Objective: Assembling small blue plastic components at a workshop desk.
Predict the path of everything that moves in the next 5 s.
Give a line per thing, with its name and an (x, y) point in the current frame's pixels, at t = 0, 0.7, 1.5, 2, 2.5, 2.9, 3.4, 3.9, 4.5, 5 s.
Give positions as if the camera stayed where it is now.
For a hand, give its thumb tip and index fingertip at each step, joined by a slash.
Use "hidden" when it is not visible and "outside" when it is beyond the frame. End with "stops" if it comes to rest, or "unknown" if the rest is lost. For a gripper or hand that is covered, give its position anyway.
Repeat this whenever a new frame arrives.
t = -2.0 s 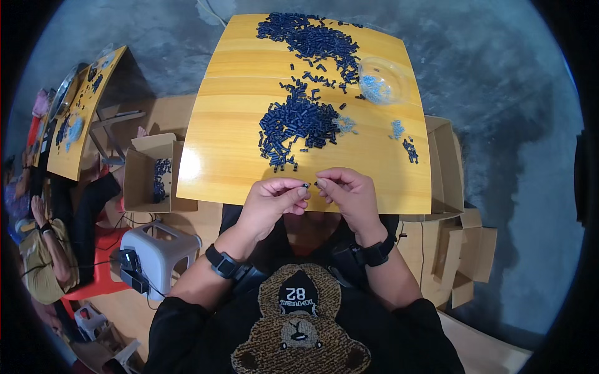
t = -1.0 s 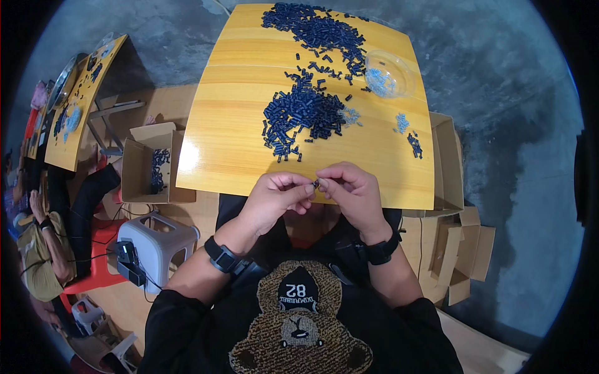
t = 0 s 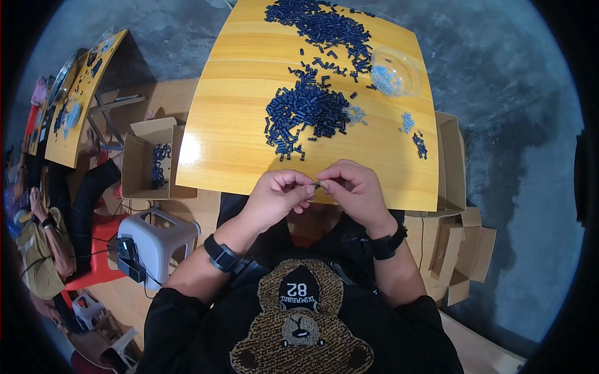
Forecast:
dark plastic connector with light blue insert: (314, 185) (314, 182) (313, 183) (313, 184) (311, 186) (309, 186) (306, 185) (304, 186) (304, 166) (307, 164)
dark blue plastic sleeve: (318, 184) (318, 181) (319, 179) (316, 183) (314, 185) (311, 186) (309, 184) (306, 185) (306, 165) (308, 162)
right hand: (324, 186)/(321, 179) (325, 180)/(325, 175) (326, 180)/(326, 173) (324, 184)/(324, 178) (322, 187)/(320, 180) (317, 186)/(317, 179) (315, 185)/(314, 175) (312, 188)/(311, 181) (312, 169)/(309, 162) (308, 179)/(310, 154)

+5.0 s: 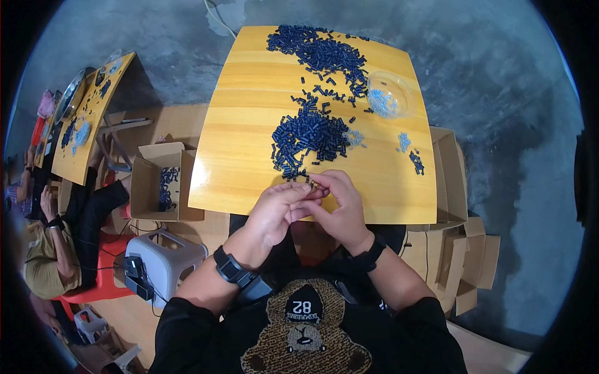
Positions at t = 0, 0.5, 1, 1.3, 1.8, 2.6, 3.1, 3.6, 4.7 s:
dark plastic connector with light blue insert: (312, 186) (315, 192) (319, 194) (320, 196) (318, 204) hidden hidden hidden hidden
dark blue plastic sleeve: (313, 184) (315, 189) (320, 191) (321, 193) (319, 202) hidden hidden hidden hidden
left hand: (305, 186)/(312, 187) (305, 187)/(317, 189) (314, 194)/(320, 193) (312, 195)/(320, 194) (311, 202)/(318, 204) (311, 230)/(316, 229) (312, 221)/(315, 223) stops
right hand: (313, 200)/(315, 177) (315, 201)/(316, 180) (320, 203)/(320, 183) (321, 205)/(322, 186) (318, 214)/(319, 197) (314, 246)/(323, 241) (318, 231)/(326, 222) (320, 231)/(327, 223) (317, 234)/(321, 226)

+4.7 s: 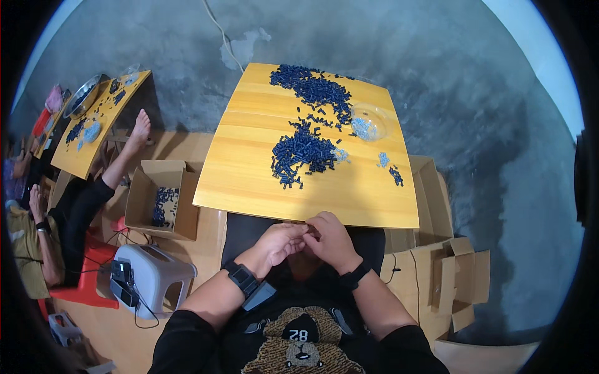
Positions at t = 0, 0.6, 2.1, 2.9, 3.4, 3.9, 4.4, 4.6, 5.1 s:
left hand: (304, 227)/(308, 225) (302, 224)/(307, 226) (260, 173)/(267, 171) (270, 183)/(275, 177) (267, 185)/(273, 180) (256, 187)/(263, 180) (248, 177)/(256, 167) (253, 175)/(262, 165) (255, 177)/(264, 168)
right hand: (309, 234)/(312, 226) (306, 236)/(308, 223) (318, 232)/(321, 231) (318, 201)/(319, 199) (303, 186)/(305, 178) (317, 196)/(317, 194) (317, 196)/(316, 194) (323, 193)/(322, 190) (328, 175)/(328, 173)

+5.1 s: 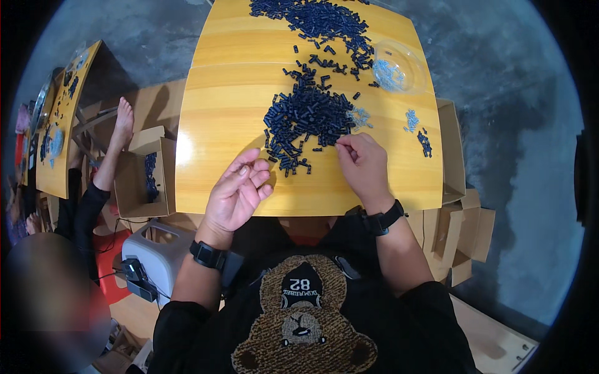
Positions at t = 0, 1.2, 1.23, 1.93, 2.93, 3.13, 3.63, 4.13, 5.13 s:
dark blue plastic connector: hidden (335, 151) (335, 151) (317, 199) (312, 228) (312, 241) (323, 252) (330, 244) (331, 225)
left hand: (243, 169)/(254, 152) (245, 169)/(255, 153) (245, 169)/(255, 153) (309, 196)/(309, 191) (304, 223)/(305, 221) (305, 234)/(306, 233) (301, 234)/(307, 236) (331, 246)/(332, 230) (324, 221)/(326, 212)
right hand: (343, 147)/(343, 144) (341, 156)/(341, 152) (340, 156)/(341, 151) (327, 206)/(327, 200) (315, 243)/(317, 228) (314, 252)/(318, 238) (327, 260)/(327, 247) (337, 257)/(338, 245) (335, 233)/(336, 223)

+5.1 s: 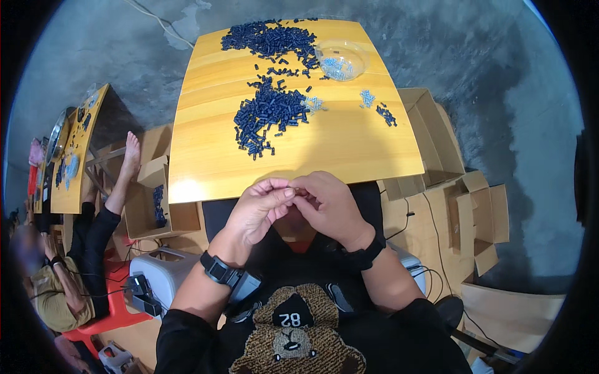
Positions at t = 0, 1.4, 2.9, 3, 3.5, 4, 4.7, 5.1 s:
dark blue plastic connector: (294, 192) (265, 172) (292, 193) (291, 192) (288, 196) stops
tiny light blue insert: hidden (319, 124) (295, 195) (294, 193) (291, 193) (289, 194) (285, 187) (285, 193)
left hand: (288, 190)/(289, 183) (259, 175)/(263, 168) (287, 196)/(289, 190) (286, 195)/(289, 190) (284, 196)/(287, 192) (281, 191)/(283, 187) (276, 198)/(281, 188) (281, 202)/(286, 194)
right hand: (299, 198)/(295, 185) (324, 124)/(324, 125) (302, 197)/(301, 192) (303, 195)/(301, 189) (298, 203)/(295, 197) (294, 199)/(290, 189) (299, 191)/(298, 187) (290, 199)/(290, 195)

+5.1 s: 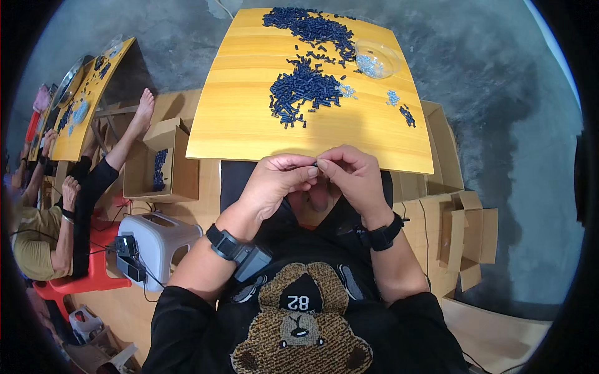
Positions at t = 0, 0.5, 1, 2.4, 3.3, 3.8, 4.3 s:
dark blue plastic connector: (315, 164) (317, 164) (319, 165) (311, 161) (293, 152) (283, 137) (296, 135)
tiny light blue insert: (317, 161) (319, 162) (321, 162) hidden (294, 151) (285, 136) (299, 135)
dark blue plastic sleeve: (304, 123) (304, 123) (304, 123) (304, 123) (304, 123) (305, 125) (310, 134)
left hand: (311, 169)/(315, 163) (313, 170)/(317, 164) (314, 168)/(320, 164) (309, 158)/(314, 157) (286, 152)/(289, 152) (277, 139)/(282, 139) (292, 137)/(296, 137)
right hand: (323, 165)/(322, 162) (324, 165)/(325, 162) (327, 163)/(325, 161) (317, 170)/(321, 163) (309, 137)/(315, 131) (307, 130)/(314, 131) (317, 140)/(318, 140)

